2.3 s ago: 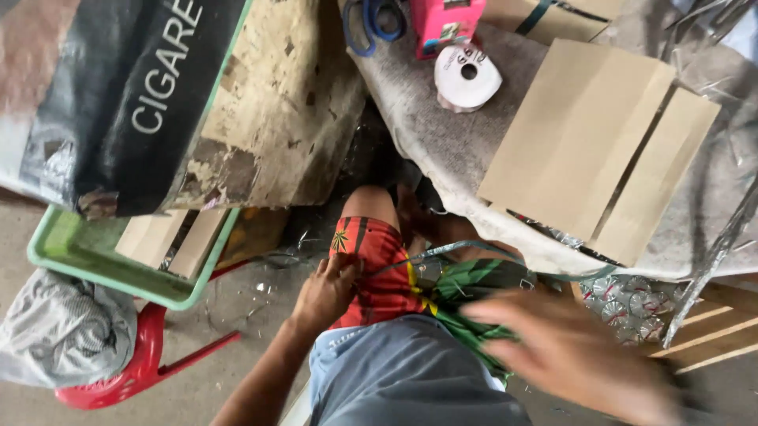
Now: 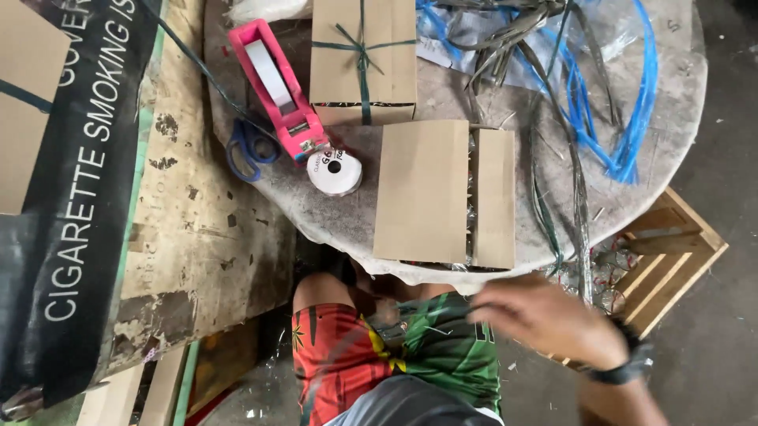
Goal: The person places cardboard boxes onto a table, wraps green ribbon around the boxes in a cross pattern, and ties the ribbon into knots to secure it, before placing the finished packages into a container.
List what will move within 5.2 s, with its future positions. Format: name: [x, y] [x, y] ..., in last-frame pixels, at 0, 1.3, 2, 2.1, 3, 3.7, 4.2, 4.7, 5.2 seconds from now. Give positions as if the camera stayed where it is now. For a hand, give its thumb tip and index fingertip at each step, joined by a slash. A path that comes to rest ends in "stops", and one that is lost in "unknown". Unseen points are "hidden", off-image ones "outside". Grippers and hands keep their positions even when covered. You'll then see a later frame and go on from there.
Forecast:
brown cardboard box: [445, 194] [445, 194] [445, 194] [445, 194] [448, 195] [489, 242] [516, 266] [452, 263] [430, 218]
green ribbon: [409, 317] [415, 291] [378, 331] [377, 310] [387, 177] [432, 199] [436, 227] hidden hidden
left hand: outside/[190, 366] [370, 350]/[361, 355] [243, 362]/[234, 365] [270, 359]/[254, 335] [382, 206]/[379, 215] [412, 287]/[422, 259] [421, 268]/[433, 293] [391, 273]/[396, 272] [366, 235]/[361, 232]
right hand: [475, 321]/[469, 322] [671, 281]/[681, 251] [499, 316]/[497, 322] [486, 319]/[485, 323] [502, 212]/[493, 207] [529, 269]/[526, 219] [471, 285]/[463, 265] [504, 298]/[468, 270] [443, 230]/[456, 190]

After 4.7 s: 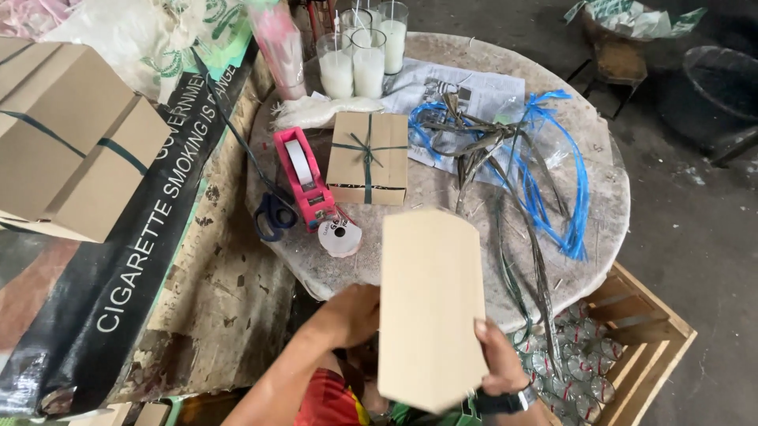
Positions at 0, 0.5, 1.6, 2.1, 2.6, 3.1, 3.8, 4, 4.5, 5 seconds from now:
brown cardboard box: [432, 308] [414, 269] [443, 265] stops
green ribbon: hidden hidden [478, 201] [454, 253] [454, 256] [446, 271] [452, 278] [456, 272] [475, 271] [483, 275]
left hand: [382, 312]/[386, 315] [362, 287]/[358, 287] [416, 337]/[409, 340] [438, 302]/[459, 279] [443, 292]/[453, 286] [428, 317]/[442, 312] [422, 299]/[430, 277] [436, 292]/[433, 292] [458, 281]/[438, 282] [470, 272]/[463, 279]
right hand: [473, 332]/[445, 313] [423, 274]/[435, 249] [516, 156]/[505, 150] [445, 315]/[434, 304] [447, 315]/[446, 301] [460, 288]/[438, 290] [459, 299]/[458, 291] [459, 300]/[458, 293] [472, 290]/[479, 287] [495, 272]/[467, 269]

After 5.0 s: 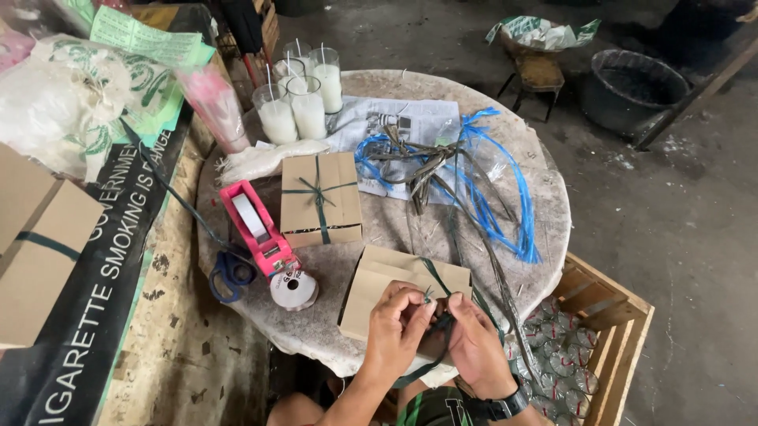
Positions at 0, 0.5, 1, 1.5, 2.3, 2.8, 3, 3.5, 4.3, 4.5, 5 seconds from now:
green ribbon: [443, 302] [446, 295] [441, 295] [444, 283] [443, 287] [428, 295] [425, 301] [424, 312] [425, 309] [430, 297] [421, 289]
left hand: [430, 302]/[425, 309] [441, 274]/[441, 279] [433, 283]/[438, 284] [433, 284]/[430, 288] [433, 290]/[429, 296] [423, 303]/[421, 307] [413, 314]/[415, 315] [417, 324]/[406, 327] [409, 340]/[396, 351] [401, 343]/[392, 351] [400, 338]/[396, 331]
right hand: [453, 296]/[429, 297] [457, 297]/[455, 290] [452, 288]/[448, 278] [455, 285]/[450, 291] [449, 286]/[446, 295] [441, 303]/[427, 287] [436, 311]/[423, 294] [434, 321]/[421, 306] [438, 309]/[428, 300] [446, 287]/[422, 268] [437, 244]/[422, 239]

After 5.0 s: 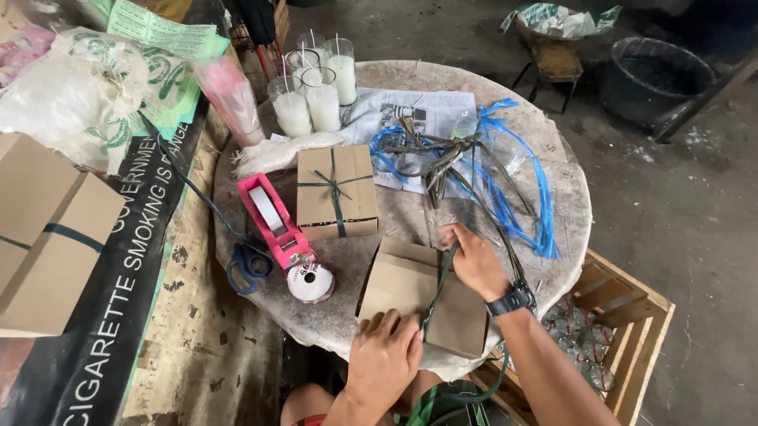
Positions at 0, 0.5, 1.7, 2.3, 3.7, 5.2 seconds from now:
green ribbon: [439, 284] [433, 280] [429, 269] [414, 278] [426, 278] [432, 264]
left hand: [419, 333]/[415, 326] [426, 312]/[416, 304] [414, 309]/[408, 312] [391, 291]/[381, 298] [417, 283]/[406, 276] [427, 296]/[426, 303]
right hand: [455, 239]/[439, 233] [447, 226]/[437, 236] [487, 224]/[497, 212] [443, 246]/[426, 237] [438, 234]/[432, 240] [448, 218]/[438, 213]

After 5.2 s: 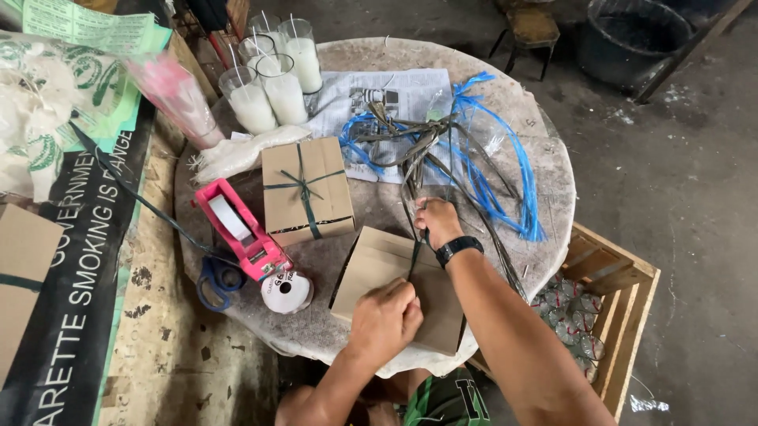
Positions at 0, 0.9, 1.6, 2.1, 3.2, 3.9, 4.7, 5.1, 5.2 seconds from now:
brown cardboard box: [399, 290] [412, 290] [405, 292] [405, 292] [405, 292] [390, 307] stops
green ribbon: [415, 260] [404, 270] [407, 286] [416, 259] [409, 300] [387, 297] [385, 314] stops
left hand: [408, 300]/[408, 309] [396, 280]/[390, 284] [422, 252]/[424, 273] [424, 281]/[418, 294] [417, 338]/[436, 352] [334, 295]/[344, 304] [365, 333]/[361, 335] [357, 331]/[363, 343] [352, 328]/[357, 339]
right hand: [429, 207]/[418, 202] [420, 198]/[412, 195] [416, 202]/[408, 202] [429, 209]/[424, 205] [431, 409]/[420, 362] [435, 321]/[447, 306] [431, 308]/[426, 312] [418, 303]/[420, 309] [417, 305]/[419, 311]

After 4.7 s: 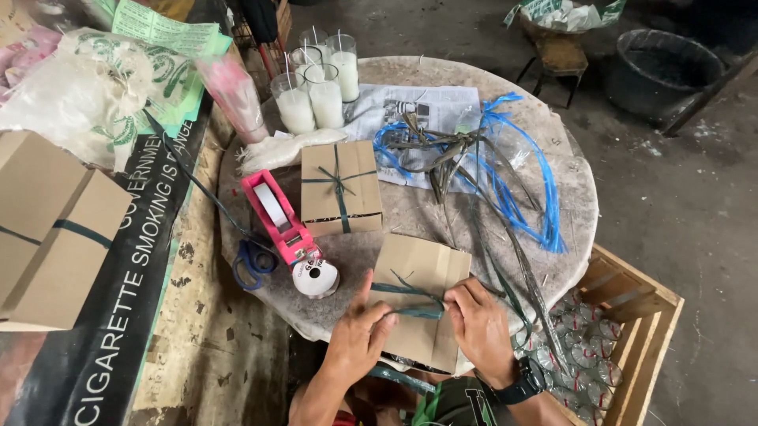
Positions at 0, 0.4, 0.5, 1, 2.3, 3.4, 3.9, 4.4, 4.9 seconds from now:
brown cardboard box: [415, 301] [412, 298] [413, 297] [410, 294] [406, 299] [425, 285] [440, 376] [420, 330] [414, 299]
green ribbon: [412, 303] [409, 300] [409, 301] [412, 288] [392, 293] [428, 292] [460, 414] [419, 339] [411, 295]
left hand: [393, 318]/[389, 321] [387, 315]/[391, 328] [382, 311]/[385, 323] [389, 287]/[389, 289] [345, 308]/[354, 319] [405, 400]/[410, 418] [365, 305]/[363, 292] [399, 251]/[390, 245] [406, 289]/[403, 289]
right hand: [457, 302]/[451, 305] [445, 295]/[446, 301] [444, 297]/[445, 303] [445, 289]/[442, 291] [440, 313]/[453, 276] [472, 320]/[480, 274] [516, 425]/[501, 338] [459, 349]/[464, 289] [447, 308]/[455, 272]

